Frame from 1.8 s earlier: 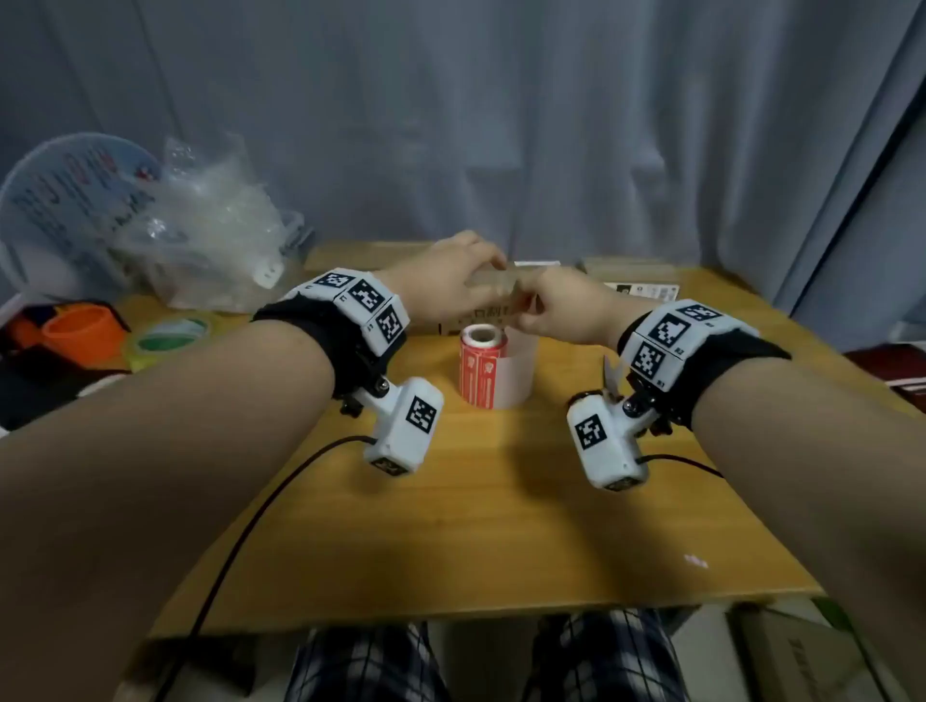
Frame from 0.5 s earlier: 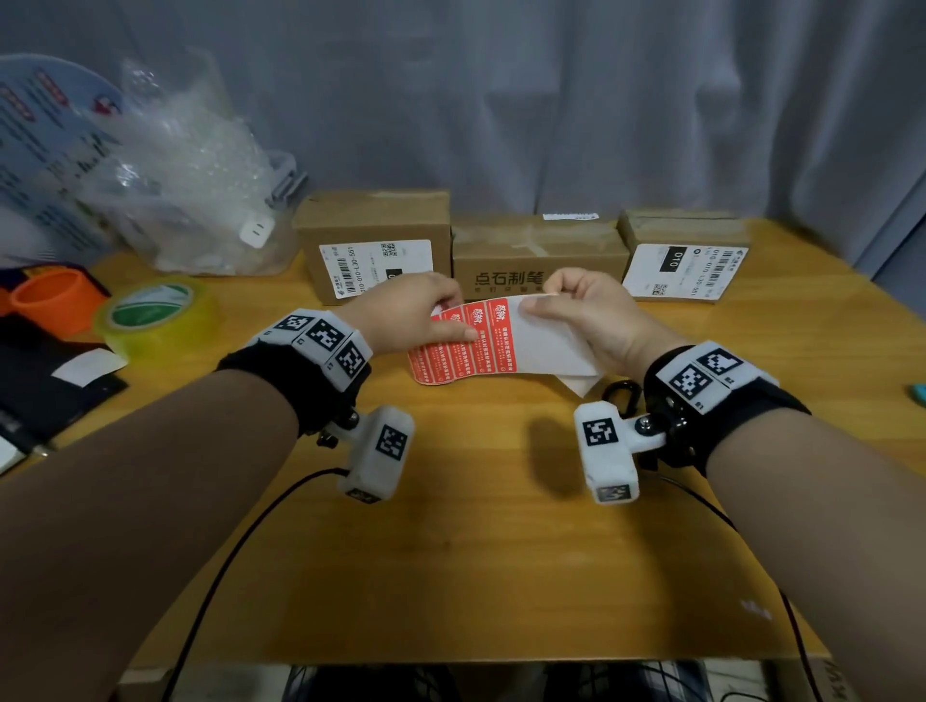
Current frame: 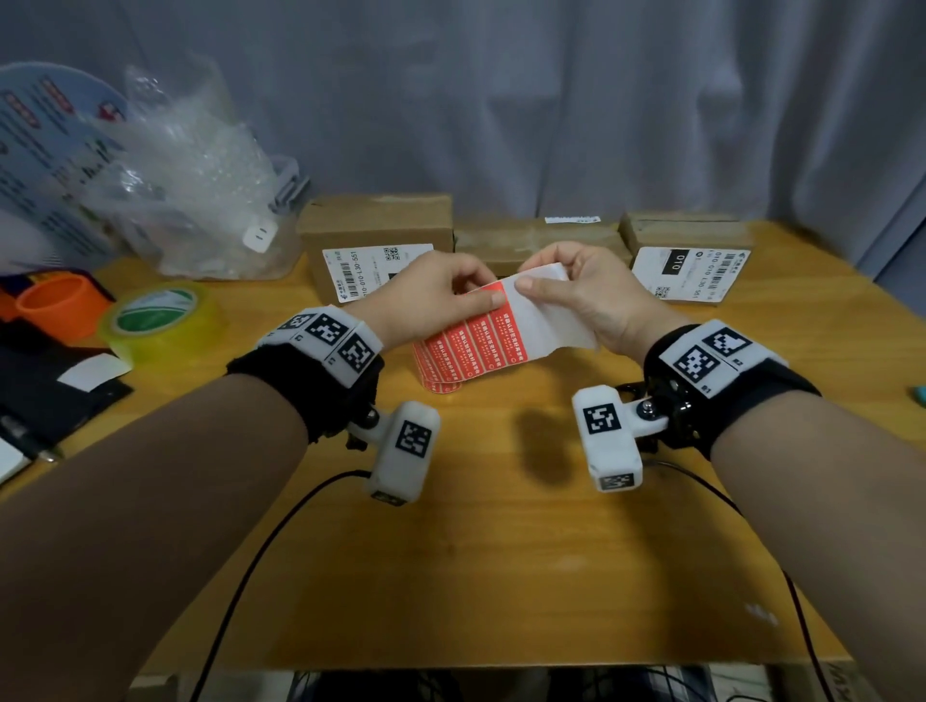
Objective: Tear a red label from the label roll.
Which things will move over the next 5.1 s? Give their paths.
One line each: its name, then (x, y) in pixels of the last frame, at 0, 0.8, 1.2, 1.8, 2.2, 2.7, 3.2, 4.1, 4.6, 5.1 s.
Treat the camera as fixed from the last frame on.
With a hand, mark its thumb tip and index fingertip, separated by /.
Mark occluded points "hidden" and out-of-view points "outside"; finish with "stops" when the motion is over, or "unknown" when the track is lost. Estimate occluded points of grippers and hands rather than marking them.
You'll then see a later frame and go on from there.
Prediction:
roll of red labels: (460, 349) (448, 336) (447, 338) (448, 338) (444, 342) (445, 344) (447, 342) (451, 341) (445, 323) (446, 356)
red label sticker: (509, 326) (496, 284) (495, 292) (485, 306) (478, 307) (478, 312) (484, 304) (493, 307) (510, 277) (532, 253)
left hand: (504, 291)/(499, 291) (473, 260)/(478, 266) (468, 272)/(471, 257) (470, 266)/(448, 243) (475, 268)/(452, 244) (472, 267)/(459, 246) (510, 268)/(490, 272) (492, 273)/(485, 281) (464, 255)/(447, 277) (496, 269)/(476, 296)
right hand: (513, 282)/(523, 275) (478, 250)/(478, 247) (481, 254)/(479, 255) (478, 274)/(479, 274) (475, 271)/(481, 272) (478, 267)/(476, 273) (492, 267)/(491, 271) (503, 274)/(497, 271) (524, 265)/(538, 261) (566, 231)/(584, 220)

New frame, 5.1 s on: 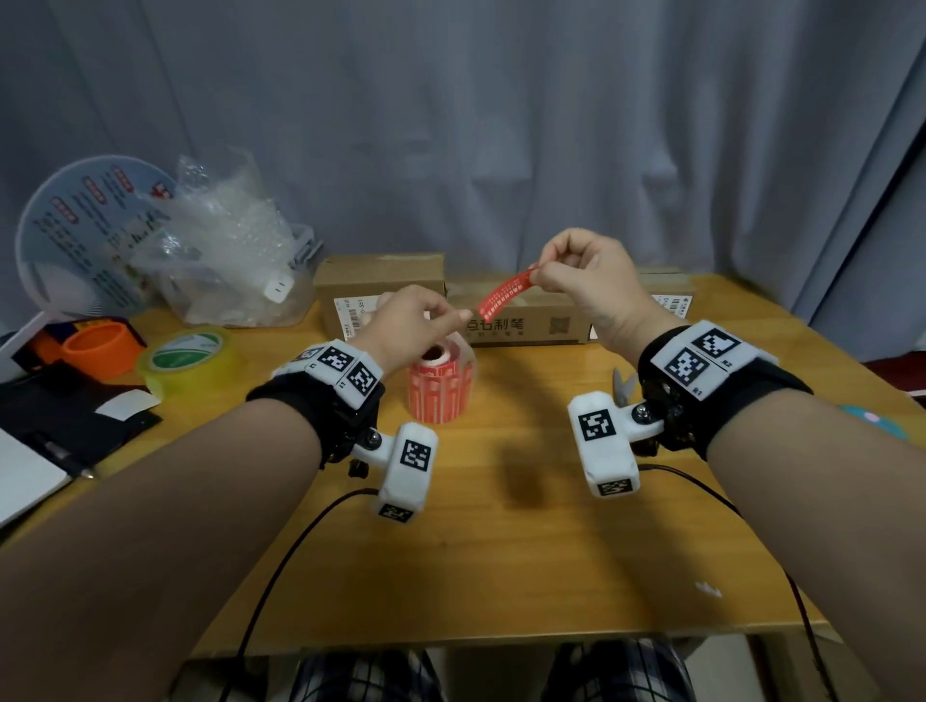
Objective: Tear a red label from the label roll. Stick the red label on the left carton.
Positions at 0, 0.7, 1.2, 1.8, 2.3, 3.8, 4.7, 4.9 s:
red label sticker: (505, 294) (441, 276) (399, 227) (405, 220) (387, 205) (390, 257) stops
left hand: (478, 307)/(462, 330) (465, 231)/(455, 229) (381, 207)/(381, 208) (397, 212)/(388, 212) (371, 216)/(371, 216) (387, 260)/(383, 260) (391, 266)/(395, 265) (390, 266)/(394, 266)
right hand: (530, 278)/(541, 268) (446, 254)/(448, 216) (405, 234)/(402, 227) (406, 231)/(406, 222) (395, 198)/(403, 202) (386, 257)/(392, 246) (386, 253)/(392, 253) (388, 248)/(392, 251)

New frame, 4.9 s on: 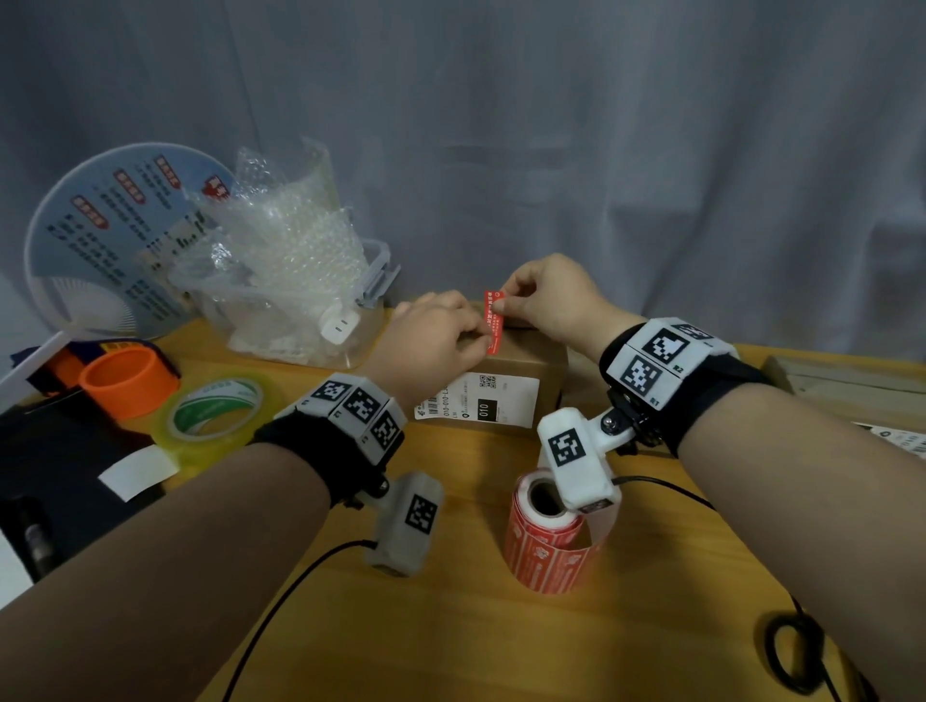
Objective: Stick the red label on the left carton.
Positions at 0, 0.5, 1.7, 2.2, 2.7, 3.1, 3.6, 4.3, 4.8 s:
left hand: (492, 334)/(495, 328) (487, 340)/(493, 324) (493, 336)/(500, 315) (491, 342)/(490, 330) (495, 344)/(486, 315) (490, 365)/(478, 310) (491, 366)/(481, 310) (492, 363)/(479, 305) (527, 349)/(524, 304)
right hand: (490, 303)/(495, 307) (497, 300)/(501, 306) (505, 330)/(481, 316) (506, 336)/(482, 324) (514, 330)/(484, 322) (511, 321)/(482, 315) (502, 344)/(471, 338) (511, 307)/(504, 296) (567, 322)/(553, 302)

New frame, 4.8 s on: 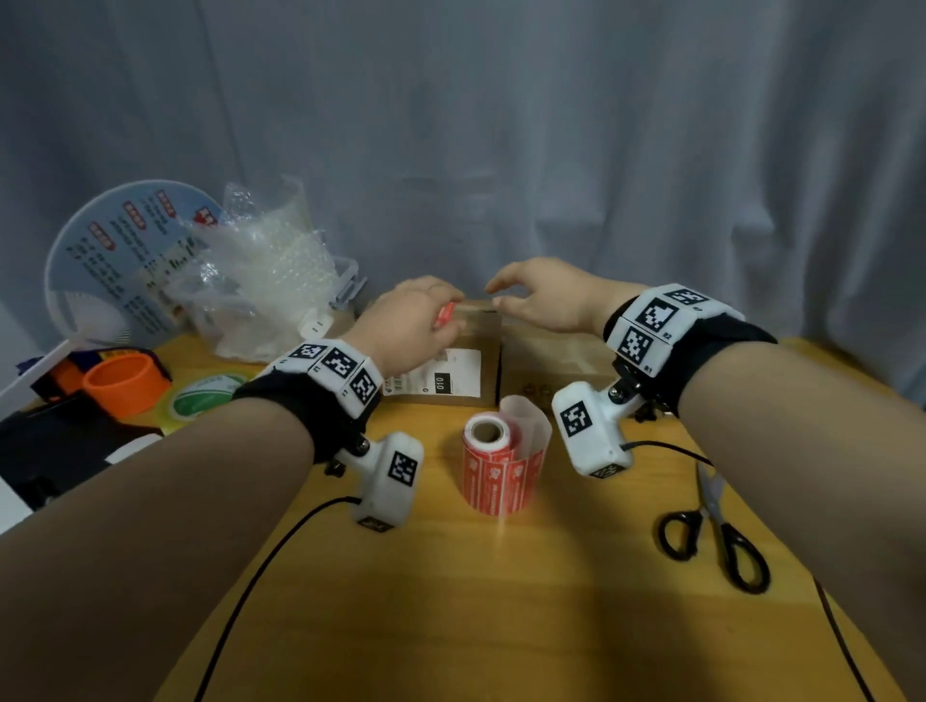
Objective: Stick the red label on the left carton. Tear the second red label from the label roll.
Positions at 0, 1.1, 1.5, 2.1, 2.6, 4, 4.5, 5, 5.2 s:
roll of red labels: (495, 463) (520, 467) (521, 475) (513, 480) (511, 480) (515, 469) (515, 485) (515, 458) (515, 458)
red label sticker: hidden (575, 461) (574, 471) (552, 469) (549, 466) (582, 430) (633, 402) (604, 364) (576, 341)
left hand: (466, 321)/(464, 291) (543, 430)/(540, 433) (555, 426)/(560, 428) (553, 418)/(561, 421) (559, 426)/(566, 438) (529, 406)/(516, 430) (562, 418)/(544, 418) (592, 381)/(576, 389) (574, 352)/(568, 362)
right hand: (494, 299)/(486, 287) (577, 421)/(611, 425) (576, 435)/(586, 421) (547, 432)/(554, 440) (552, 419)/(555, 426) (603, 424)/(603, 434) (672, 391)/(662, 393) (598, 397)/(593, 386) (597, 380)/(594, 365)

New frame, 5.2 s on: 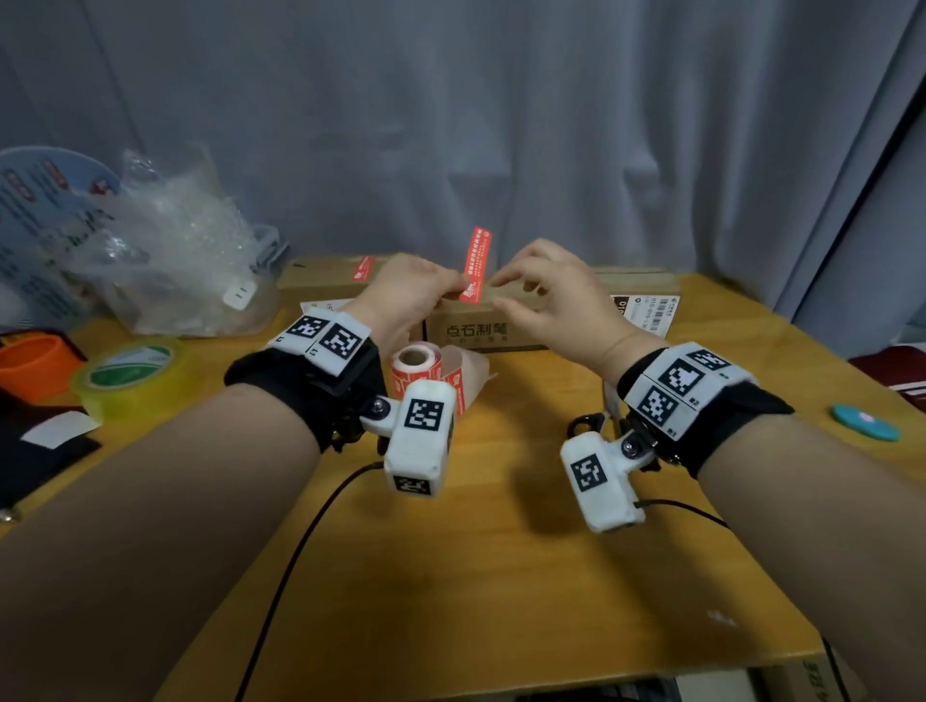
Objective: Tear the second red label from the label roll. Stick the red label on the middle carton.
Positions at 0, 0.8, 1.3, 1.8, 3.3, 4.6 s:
red label sticker: (475, 265) (511, 240) (498, 286) stops
left hand: (473, 273)/(471, 286) (474, 257)/(480, 251) (472, 303)/(489, 295) (476, 309)/(486, 294) stops
right hand: (493, 294)/(492, 284) (512, 238)/(517, 248) (495, 277)/(505, 290) (488, 292)/(499, 297) (495, 297)/(489, 284) (506, 293)/(489, 296)

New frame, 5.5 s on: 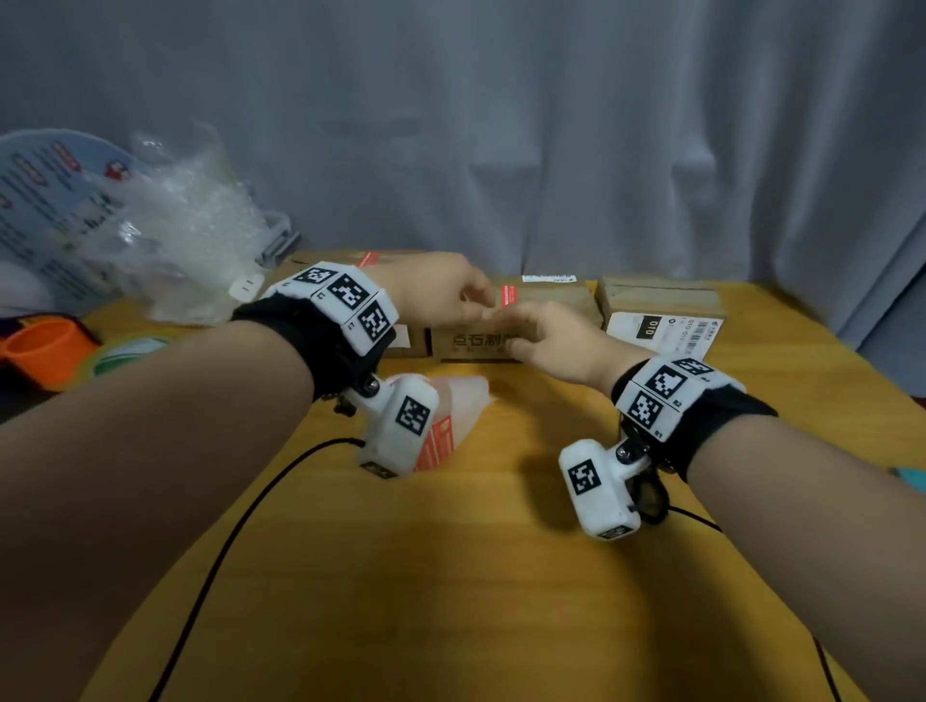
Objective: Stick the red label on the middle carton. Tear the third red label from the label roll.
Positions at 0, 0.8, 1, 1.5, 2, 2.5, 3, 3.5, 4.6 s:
roll of red labels: (437, 437) (472, 420) (493, 409) (491, 409) (489, 400) (483, 405) (481, 405) (480, 400) (495, 408)
red label sticker: hidden (504, 409) (528, 397) (531, 399) (532, 376) (515, 386) (514, 380) (531, 353) (594, 316)
left hand: (494, 309)/(496, 300) (506, 396)/(506, 379) (523, 376)/(523, 371) (526, 370)/(523, 372) (519, 342)/(515, 351) (511, 349)/(520, 350) (527, 351)/(524, 356) (502, 332)/(483, 352) (591, 316)/(578, 338)
right hand: (510, 343)/(484, 317) (513, 394)/(517, 391) (546, 374)/(550, 376) (546, 366)/(544, 372) (522, 354)/(527, 357) (514, 347)/(517, 353) (528, 347)/(521, 354) (547, 345)/(552, 358) (600, 335)/(597, 335)

